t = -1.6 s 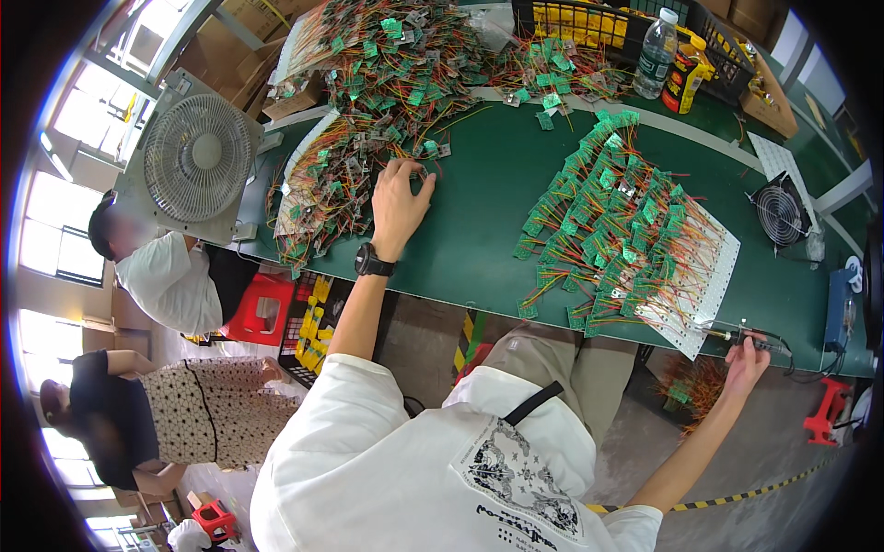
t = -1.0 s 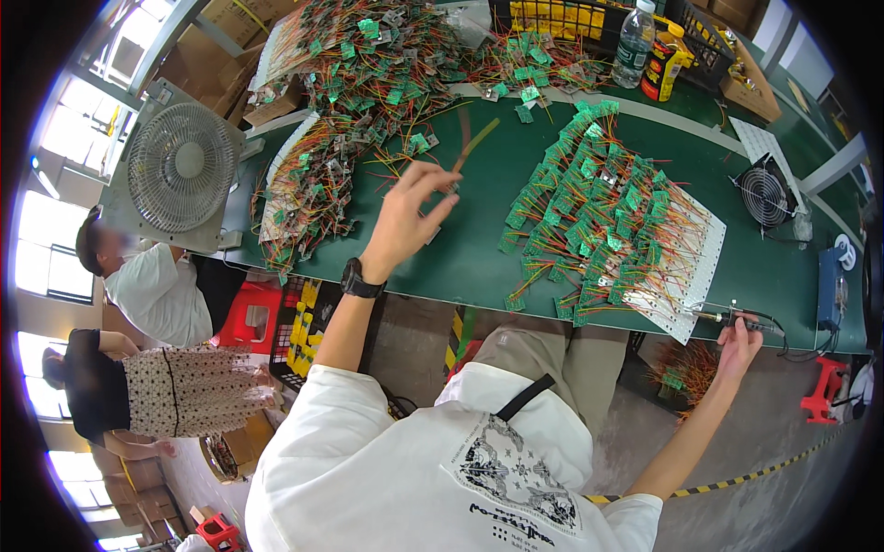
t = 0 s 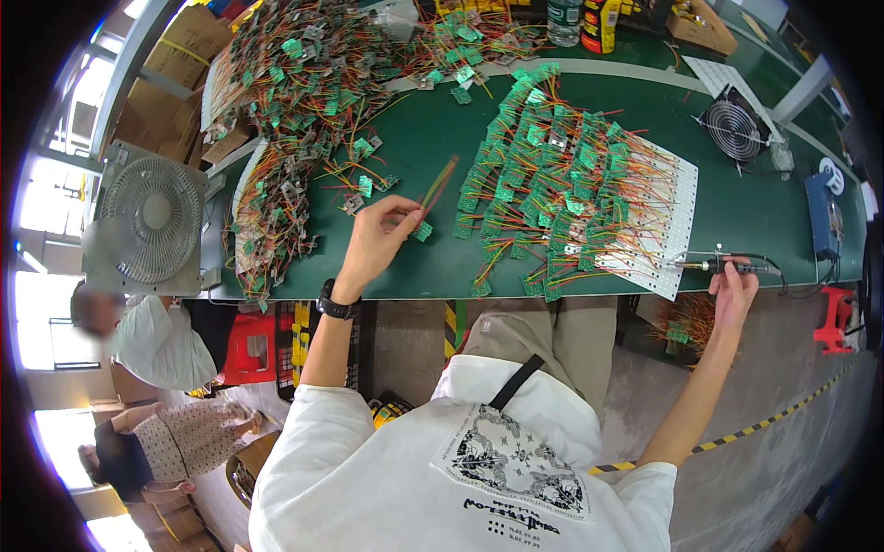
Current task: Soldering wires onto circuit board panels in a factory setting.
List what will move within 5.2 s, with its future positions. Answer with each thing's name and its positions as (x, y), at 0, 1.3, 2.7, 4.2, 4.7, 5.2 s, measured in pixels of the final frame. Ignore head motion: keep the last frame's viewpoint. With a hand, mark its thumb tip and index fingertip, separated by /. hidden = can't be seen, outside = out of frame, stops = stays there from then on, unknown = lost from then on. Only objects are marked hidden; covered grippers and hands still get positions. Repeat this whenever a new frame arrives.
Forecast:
left hand: (421, 221)/(421, 215) (623, 282)/(627, 275) (622, 277)/(626, 271) (632, 282)/(636, 276) stops
right hand: (730, 264)/(726, 257) (718, 274)/(716, 267) stops

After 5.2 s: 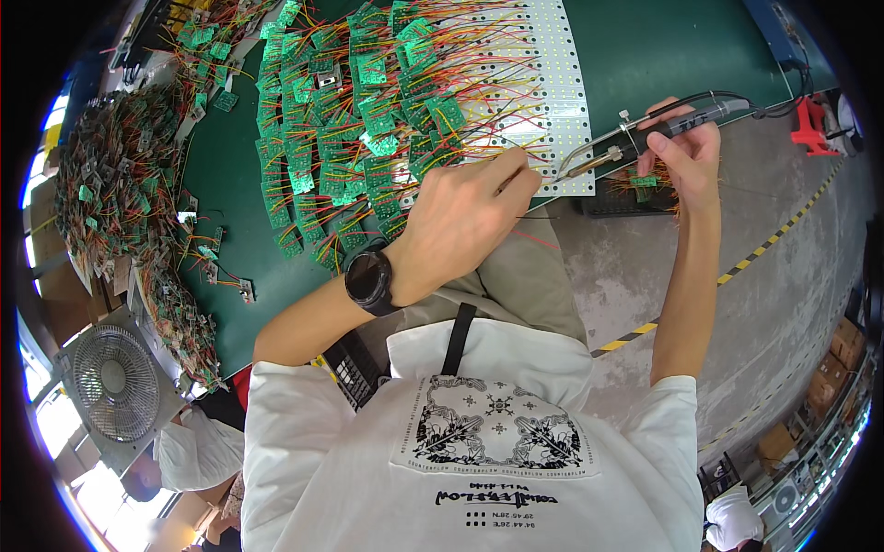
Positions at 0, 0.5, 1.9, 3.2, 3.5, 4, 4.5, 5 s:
soldering iron with solder feed tube: (646, 138) (651, 133) (653, 135) (647, 144) (647, 143) (651, 139) (660, 19) (660, 9)
white LED panel with wired green boards: (470, 97) (470, 97) (470, 97) (470, 97) (470, 97) (470, 97) (470, 97) (449, 81)
left hand: (525, 194)/(526, 183) (533, 208)/(531, 190) (514, 208)/(527, 196) (505, 205)/(514, 194) unknown
right hand: (651, 136)/(646, 119) (653, 133)/(649, 116) (653, 133)/(647, 116) (649, 146)/(645, 129) (650, 145)/(647, 129) (654, 141)/(649, 124) (656, 16)/(648, 17) (660, 2)/(647, 3)

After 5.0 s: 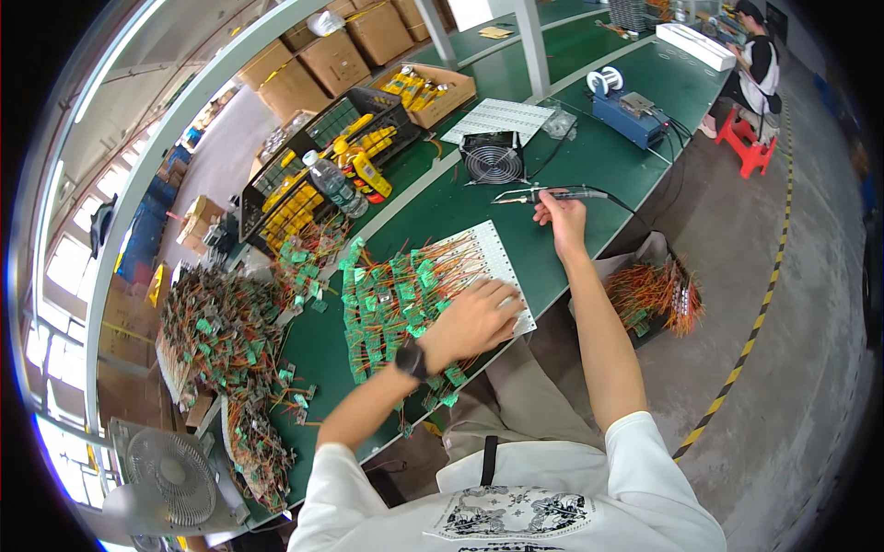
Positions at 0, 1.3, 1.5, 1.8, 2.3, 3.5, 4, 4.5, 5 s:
soldering iron with solder feed tube: (548, 196) (566, 188) (566, 190) (566, 189) (565, 191) (573, 191) (571, 191) (569, 190) (562, 192)
white LED panel with wired green boards: (449, 290) (458, 306) (459, 308) (460, 307) (411, 292) (199, 294) (198, 318) stops
left hand: (511, 319)/(519, 304) (466, 230)/(451, 239) (465, 231)/(451, 239) (466, 243)/(452, 248) (360, 252)/(363, 238) (146, 296)/(149, 300) (170, 355)/(164, 350) (161, 343)/(157, 366) (151, 316)/(133, 320)
right hand: (545, 192)/(542, 196) (566, 186)/(561, 187) (563, 185)/(559, 186) (565, 186)/(562, 186) (570, 188)/(566, 189) (577, 186)/(574, 187) (575, 188)/(572, 189) stops

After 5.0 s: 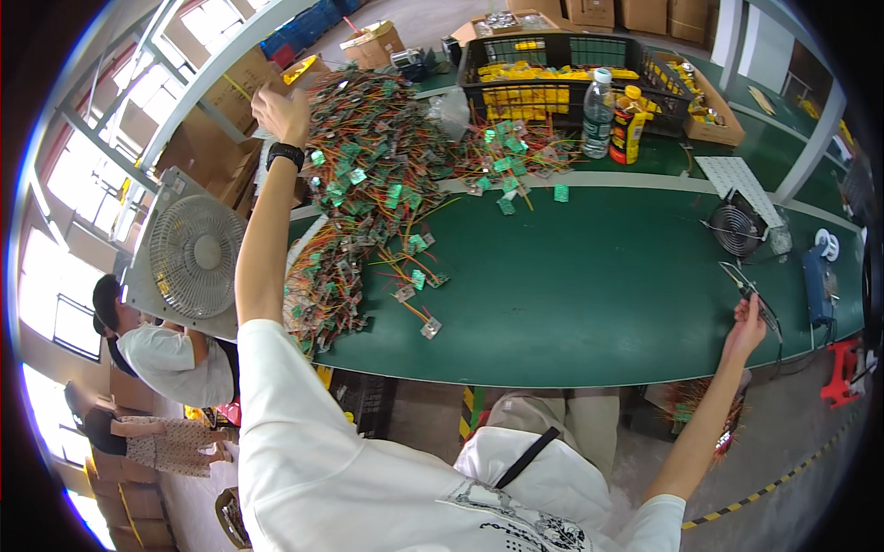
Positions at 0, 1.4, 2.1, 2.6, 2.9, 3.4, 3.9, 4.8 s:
soldering iron with solder feed tube: (749, 293) (741, 306) (734, 302) (734, 304) (738, 308) (738, 300) (744, 296) (743, 285)
bare white LED panel: (738, 186) (738, 186) (734, 185) (735, 186) (751, 192) (752, 131) (618, 313) (584, 296)
left hand: (292, 92)/(266, 85) (704, 166)/(696, 165) (702, 165)/(698, 169) (713, 161)/(705, 164) (738, 164)/(735, 164) (741, 116)/(738, 114) (558, 337)/(564, 321) (548, 364)/(558, 367)

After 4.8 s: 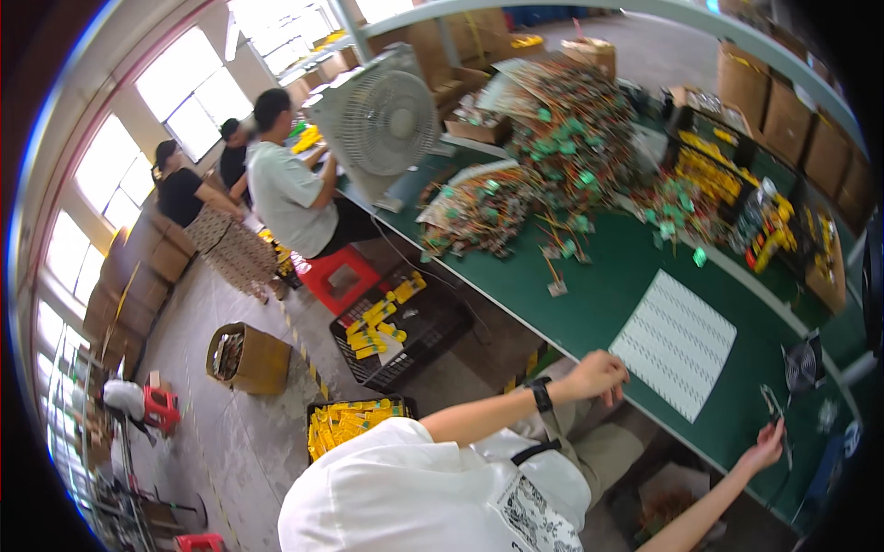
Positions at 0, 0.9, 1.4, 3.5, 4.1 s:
soldering iron with solder feed tube: (780, 422) (786, 423) (782, 427) (802, 394) (781, 326)
left hand: (622, 373)/(625, 383) (420, 471)/(426, 473) (457, 455)/(449, 456) (649, 217)/(675, 216) (634, 176)/(657, 171)
right hand: (782, 422)/(778, 420) (789, 419)/(786, 414) (786, 423)/(783, 423) (806, 410)/(802, 403) (785, 322)/(781, 323)

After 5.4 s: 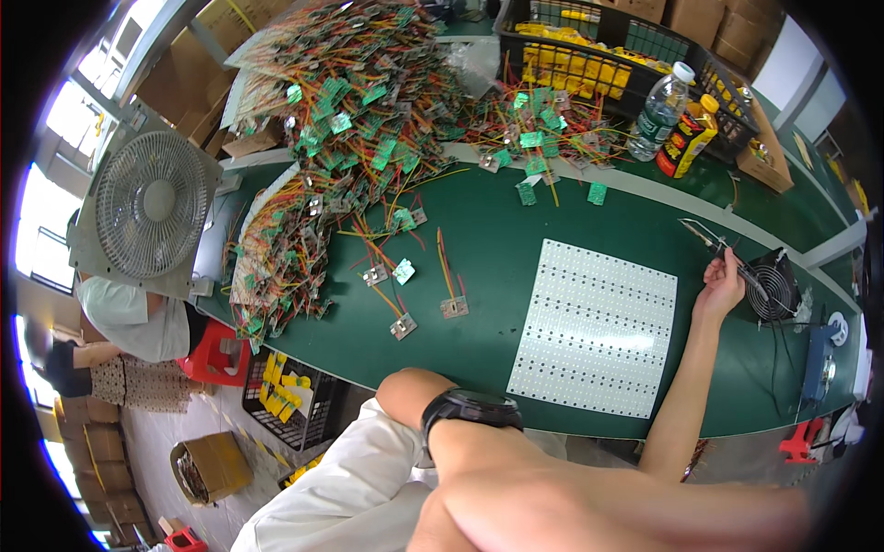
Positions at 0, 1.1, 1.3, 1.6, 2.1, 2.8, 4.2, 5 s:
soldering iron with solder feed tube: (727, 255) (723, 254) (719, 250) (722, 248) (713, 249) (712, 248) (717, 254) (730, 297)
bare white LED panel: (595, 328) (595, 328) (595, 328) (599, 330) (638, 327) (636, 328) (636, 328) (648, 336)
right hand: (731, 249)/(725, 252) (726, 248)/(720, 250) (721, 245)/(716, 245) (725, 245)/(720, 244) (716, 243)/(711, 245) (717, 241)/(710, 246) (721, 248)/(715, 250) (735, 292)/(733, 297)

